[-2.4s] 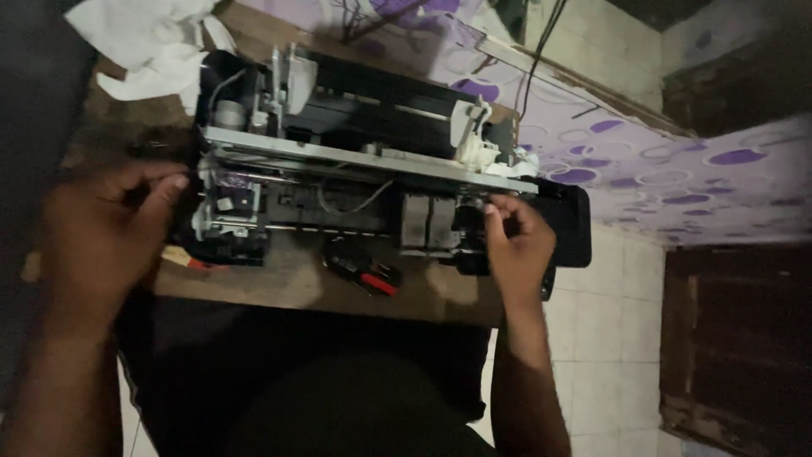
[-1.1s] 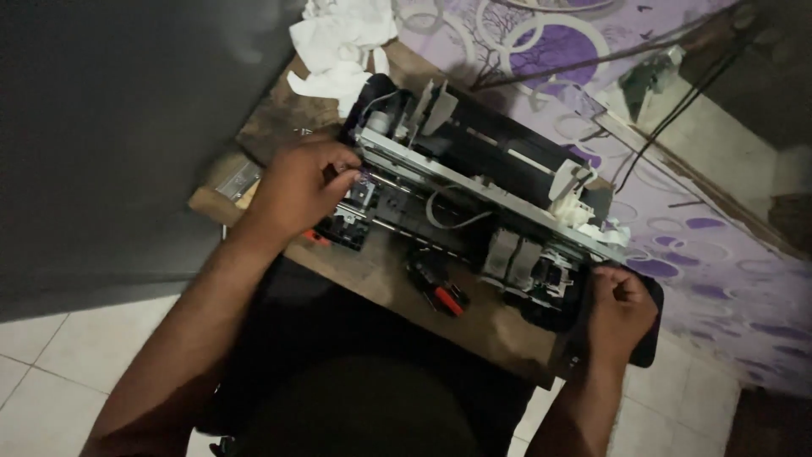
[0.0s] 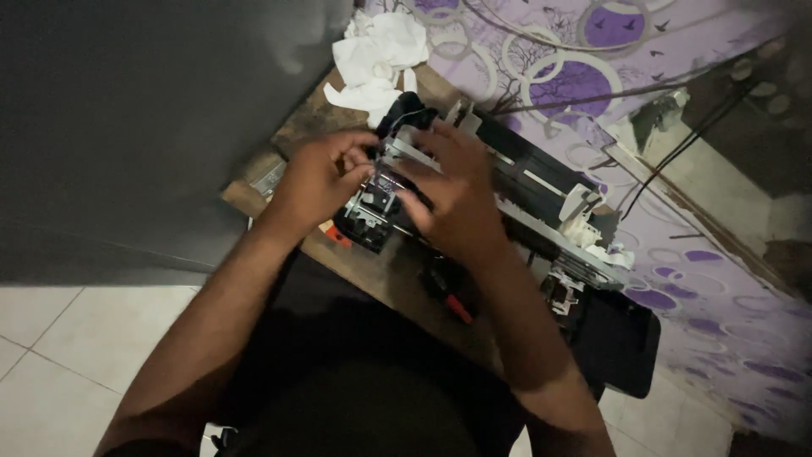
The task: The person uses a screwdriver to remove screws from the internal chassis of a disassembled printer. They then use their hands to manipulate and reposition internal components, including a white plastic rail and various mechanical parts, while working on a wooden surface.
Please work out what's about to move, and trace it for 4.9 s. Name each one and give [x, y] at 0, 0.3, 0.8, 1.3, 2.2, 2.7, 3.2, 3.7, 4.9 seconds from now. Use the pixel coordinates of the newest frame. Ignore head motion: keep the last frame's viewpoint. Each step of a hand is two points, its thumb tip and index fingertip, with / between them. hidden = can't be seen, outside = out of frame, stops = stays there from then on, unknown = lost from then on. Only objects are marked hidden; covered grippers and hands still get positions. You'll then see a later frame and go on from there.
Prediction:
left hand: [372, 175]/[378, 144] [379, 175]/[370, 123] [376, 179]/[369, 119] [376, 179]/[373, 125] [375, 177]/[377, 121] [372, 174]/[373, 120] [330, 167]/[335, 141] stops
right hand: [395, 185]/[397, 165] [376, 173]/[374, 162] [377, 176]/[373, 170] [378, 169]/[378, 170] [380, 168]/[380, 166] [381, 166]/[380, 165] [385, 159]/[378, 151] [381, 151]/[384, 156] [408, 178]/[413, 163]

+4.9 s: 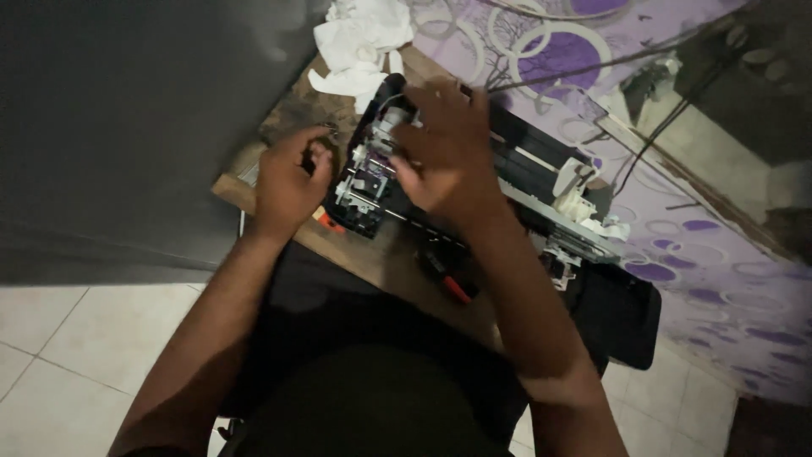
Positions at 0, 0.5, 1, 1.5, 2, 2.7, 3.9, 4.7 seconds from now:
left hand: [324, 153]/[327, 130] [323, 146]/[333, 135] [324, 152]/[332, 137] [332, 152]/[335, 139] [321, 151]/[328, 137] [322, 152]/[331, 141] [366, 147]/[369, 129] [363, 144]/[367, 146]
right hand: [398, 159]/[403, 142] [630, 259]/[627, 258] [561, 259]/[567, 245] [562, 256]/[569, 244] [594, 261]/[599, 259] [569, 249]/[567, 253] [606, 271]/[608, 272] [607, 272]/[606, 273]

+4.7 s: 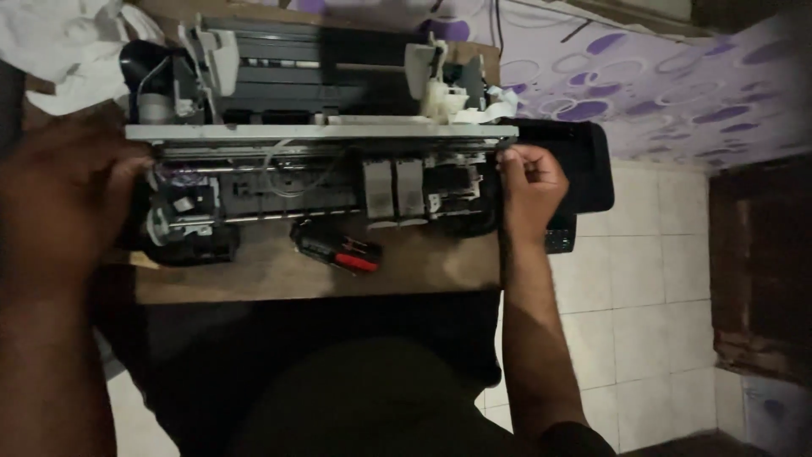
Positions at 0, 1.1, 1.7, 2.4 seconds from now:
left hand: [142, 156]/[148, 156] [138, 162]/[137, 162] [146, 166]/[157, 179] [146, 165]/[143, 158]

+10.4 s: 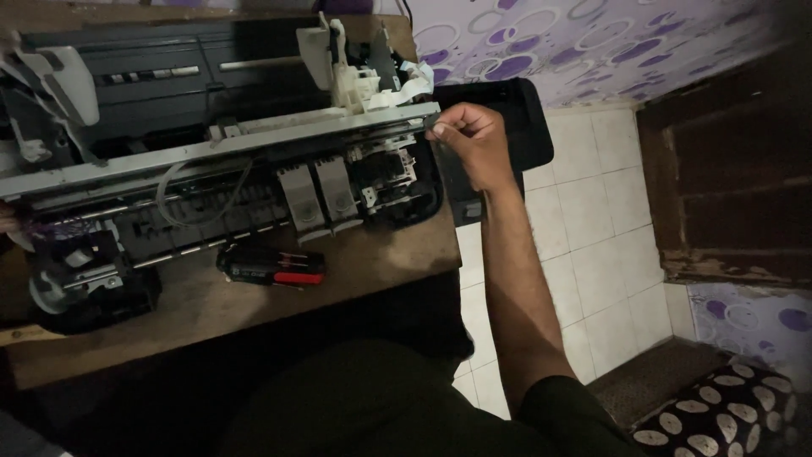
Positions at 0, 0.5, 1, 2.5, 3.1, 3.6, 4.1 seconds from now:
grey ink cartridge carriage: [317, 196] [317, 196] hidden [333, 186] [233, 205] [90, 245] [77, 261]
right hand: [431, 126]/[434, 125] [429, 127]/[431, 125] [459, 141]/[460, 128] [343, 234]/[344, 185] [238, 261]/[236, 213] [136, 325]/[101, 244] [100, 345]/[31, 321]

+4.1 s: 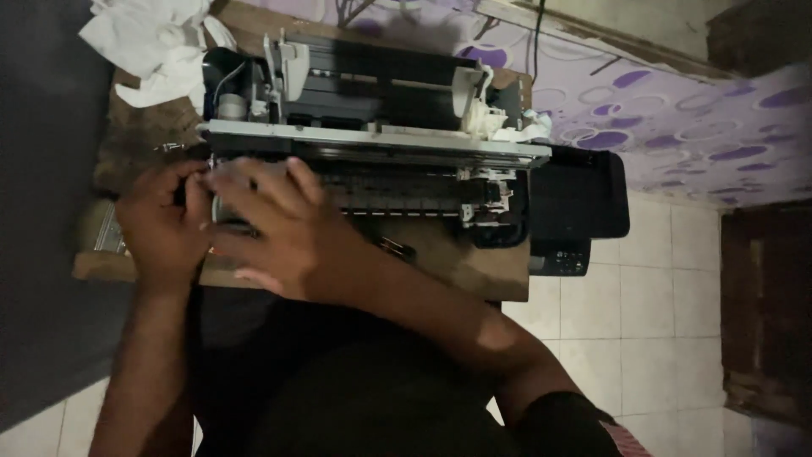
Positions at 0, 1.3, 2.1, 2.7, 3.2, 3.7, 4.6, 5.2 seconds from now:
grey ink cartridge carriage: [247, 197] [395, 197] [395, 197] [395, 197] [399, 196] [439, 198] [525, 199] [338, 196]
right hand: [241, 267]/[218, 228] [484, 242]/[545, 189] [457, 219]/[471, 193] [451, 224]/[465, 196] [381, 268]/[392, 253] [385, 259]/[396, 232] [531, 218]/[549, 195] [340, 278]/[359, 204]

